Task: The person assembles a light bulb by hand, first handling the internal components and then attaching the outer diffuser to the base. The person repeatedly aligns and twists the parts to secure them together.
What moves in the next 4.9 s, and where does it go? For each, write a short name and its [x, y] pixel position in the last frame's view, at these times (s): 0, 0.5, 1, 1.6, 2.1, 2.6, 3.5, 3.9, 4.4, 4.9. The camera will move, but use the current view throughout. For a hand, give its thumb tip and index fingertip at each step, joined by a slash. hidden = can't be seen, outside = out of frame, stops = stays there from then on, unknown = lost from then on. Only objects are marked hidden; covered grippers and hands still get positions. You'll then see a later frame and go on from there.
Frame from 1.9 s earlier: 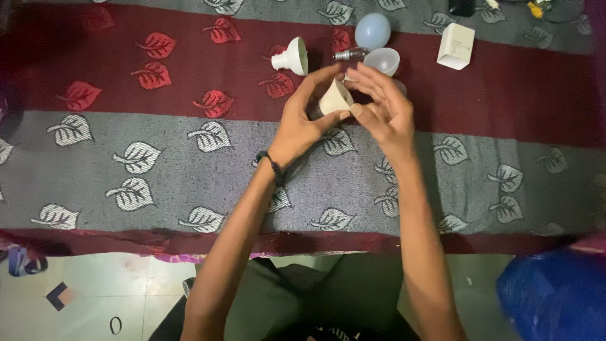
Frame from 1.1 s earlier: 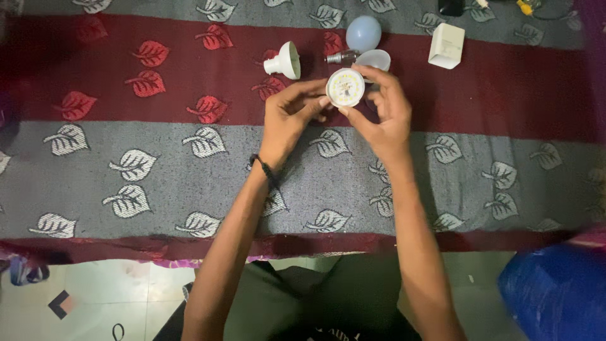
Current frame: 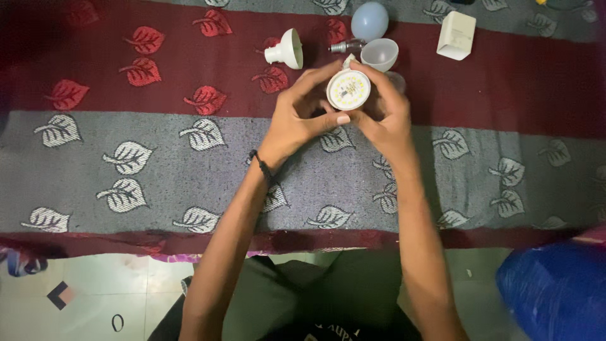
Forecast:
cream LED bulb body with metal cap: [348, 90] [346, 97] [347, 98] [352, 91] [351, 94] [355, 81] [349, 88] [332, 104] stops
left hand: [345, 120]/[341, 65] [346, 128]/[342, 73] [350, 131]/[345, 75] [336, 109]/[325, 84] [335, 98]/[323, 88] [334, 94]/[326, 80] [307, 77]/[312, 74] [314, 83]/[319, 81] [322, 92]/[325, 90] [322, 96]/[327, 90]
right hand: [341, 112]/[355, 66] [338, 120]/[355, 63] [338, 118]/[354, 63] [361, 107]/[352, 85] [367, 95]/[345, 91] [366, 93]/[356, 70] [344, 104]/[357, 71] [363, 113]/[363, 135] [342, 134]/[344, 147] [339, 134]/[354, 144]

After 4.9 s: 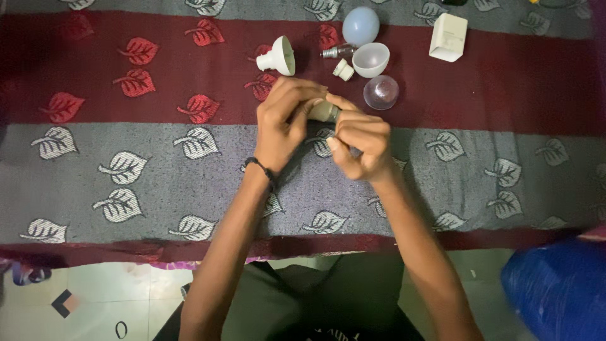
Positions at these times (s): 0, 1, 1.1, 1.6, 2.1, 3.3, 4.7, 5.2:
cream LED bulb body with metal cap: [323, 112] [323, 112] [323, 112] [323, 112] [323, 112] [323, 112] [330, 102] [330, 91]
left hand: [314, 101]/[319, 95] [321, 103]/[325, 88] [319, 102]/[322, 90] [314, 101]/[310, 90] [314, 108]/[324, 92] [320, 111]/[330, 95] [318, 101]/[321, 85] [333, 118]/[319, 62]
right hand: [332, 138]/[347, 148] [311, 148]/[329, 150] [311, 149]/[330, 152] [355, 105]/[351, 122] [341, 106]/[336, 92] [341, 100]/[339, 96] [329, 115]/[332, 82] [332, 110]/[340, 65]

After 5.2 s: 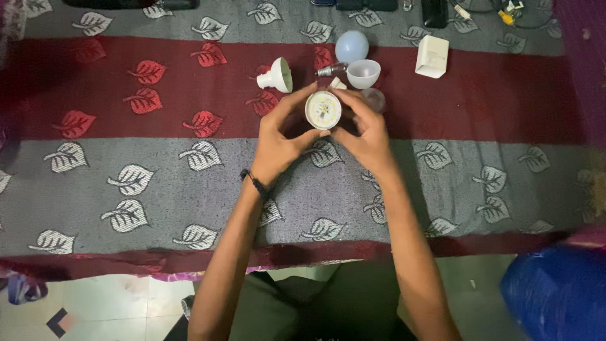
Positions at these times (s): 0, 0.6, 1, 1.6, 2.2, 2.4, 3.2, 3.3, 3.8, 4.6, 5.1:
cream LED bulb body with metal cap: [323, 110] [325, 112] [329, 111] [331, 109] [331, 109] [328, 107] [331, 112] [331, 111] [324, 106] [315, 148] [322, 148]
left hand: [327, 135]/[313, 85] [327, 135]/[313, 89] [321, 131]/[323, 88] [324, 130]/[324, 88] [322, 124]/[322, 93] [319, 123]/[318, 91] [314, 115]/[315, 104] [316, 115]/[317, 101] [316, 122]/[311, 94] [251, 87]/[252, 78] [294, 93]/[271, 56]
right hand: [326, 128]/[332, 88] [330, 129]/[341, 71] [318, 138]/[327, 86] [324, 138]/[333, 86] [322, 128]/[344, 95] [324, 131]/[342, 92] [323, 135]/[337, 92] [324, 134]/[338, 91] [326, 130]/[339, 85] [376, 92]/[370, 83] [315, 173]/[304, 132]

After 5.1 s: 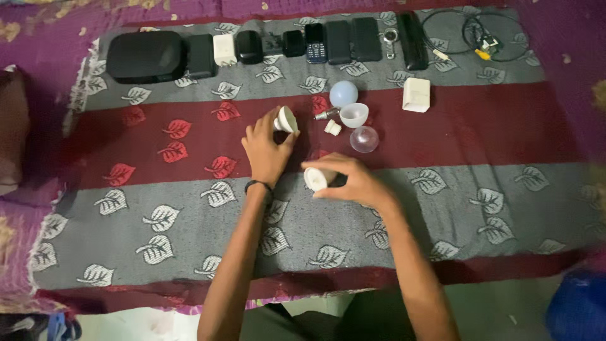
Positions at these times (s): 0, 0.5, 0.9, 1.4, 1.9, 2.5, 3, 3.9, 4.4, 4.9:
cream LED bulb body with metal cap: [319, 177] [319, 155] stops
white plastic bulb housing with circuit board: [285, 120] [313, 137] [322, 140] [323, 145] [320, 141] [320, 144] [310, 145] [319, 145] [320, 153] [323, 152]
left hand: [297, 134]/[277, 107] [316, 156]/[307, 122] [321, 161]/[317, 128] [324, 167]/[320, 133] [317, 162]/[312, 126] [314, 164]/[317, 132] [301, 160]/[306, 133] [308, 154]/[315, 140] [314, 157]/[321, 143] [316, 157]/[316, 138]
right hand: [317, 200]/[305, 166] [340, 144]/[341, 128] [337, 144]/[344, 139] [337, 144]/[342, 140] [342, 142]/[345, 135] [332, 148]/[339, 138] [331, 159]/[333, 153] [327, 156]/[342, 151] [328, 158]/[333, 142] [333, 154]/[332, 144]

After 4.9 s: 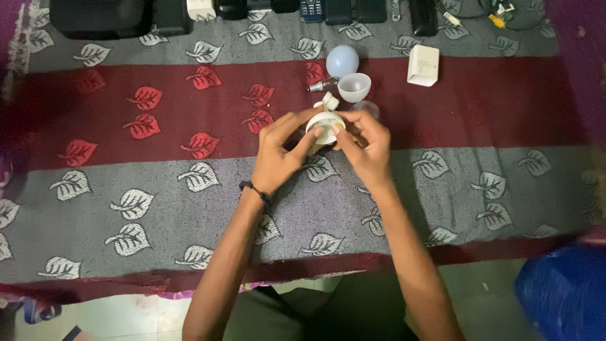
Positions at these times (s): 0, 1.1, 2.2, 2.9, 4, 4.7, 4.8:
white plastic bulb housing with circuit board: [326, 127] [339, 127] [326, 129] [323, 132] [322, 136] stops
left hand: [317, 133]/[317, 109] [332, 149]/[327, 109] [328, 154]/[322, 114] [321, 151]/[321, 114] [314, 148]/[322, 116] [304, 144]/[321, 114] [306, 142]/[322, 121]
right hand: [335, 128]/[334, 116] [352, 124]/[352, 133] [334, 132]/[340, 127] [331, 139]/[334, 131] [325, 145]/[321, 131] [339, 139]/[353, 98] [328, 140]/[329, 110]

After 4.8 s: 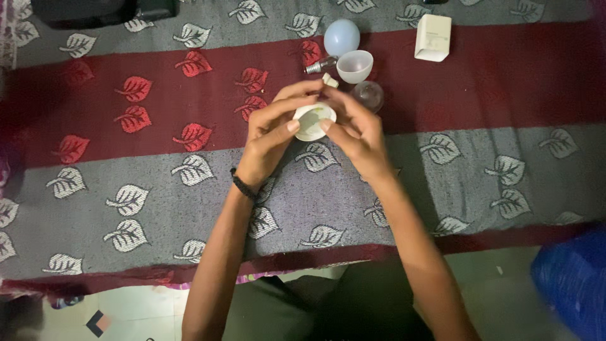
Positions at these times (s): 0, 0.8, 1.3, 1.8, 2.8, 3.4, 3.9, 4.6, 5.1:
white plastic bulb housing with circuit board: [314, 121] [313, 114] [317, 117] [316, 117] [330, 122] [333, 121] [331, 121] stops
left hand: [295, 126]/[312, 101] [298, 120]/[308, 87] [308, 123]/[316, 97] [301, 123]/[312, 91] [332, 142]/[330, 102] [336, 150]/[330, 100] [331, 147]/[326, 98] [328, 140]/[324, 96] [327, 140]/[324, 97]
right hand: [323, 122]/[323, 87] [328, 121]/[322, 98] [328, 124]/[321, 101] [328, 123]/[322, 103] [344, 111]/[341, 112] [344, 108]/[341, 106] [342, 109]/[341, 105] [339, 107]/[338, 103] [337, 111]/[337, 107]

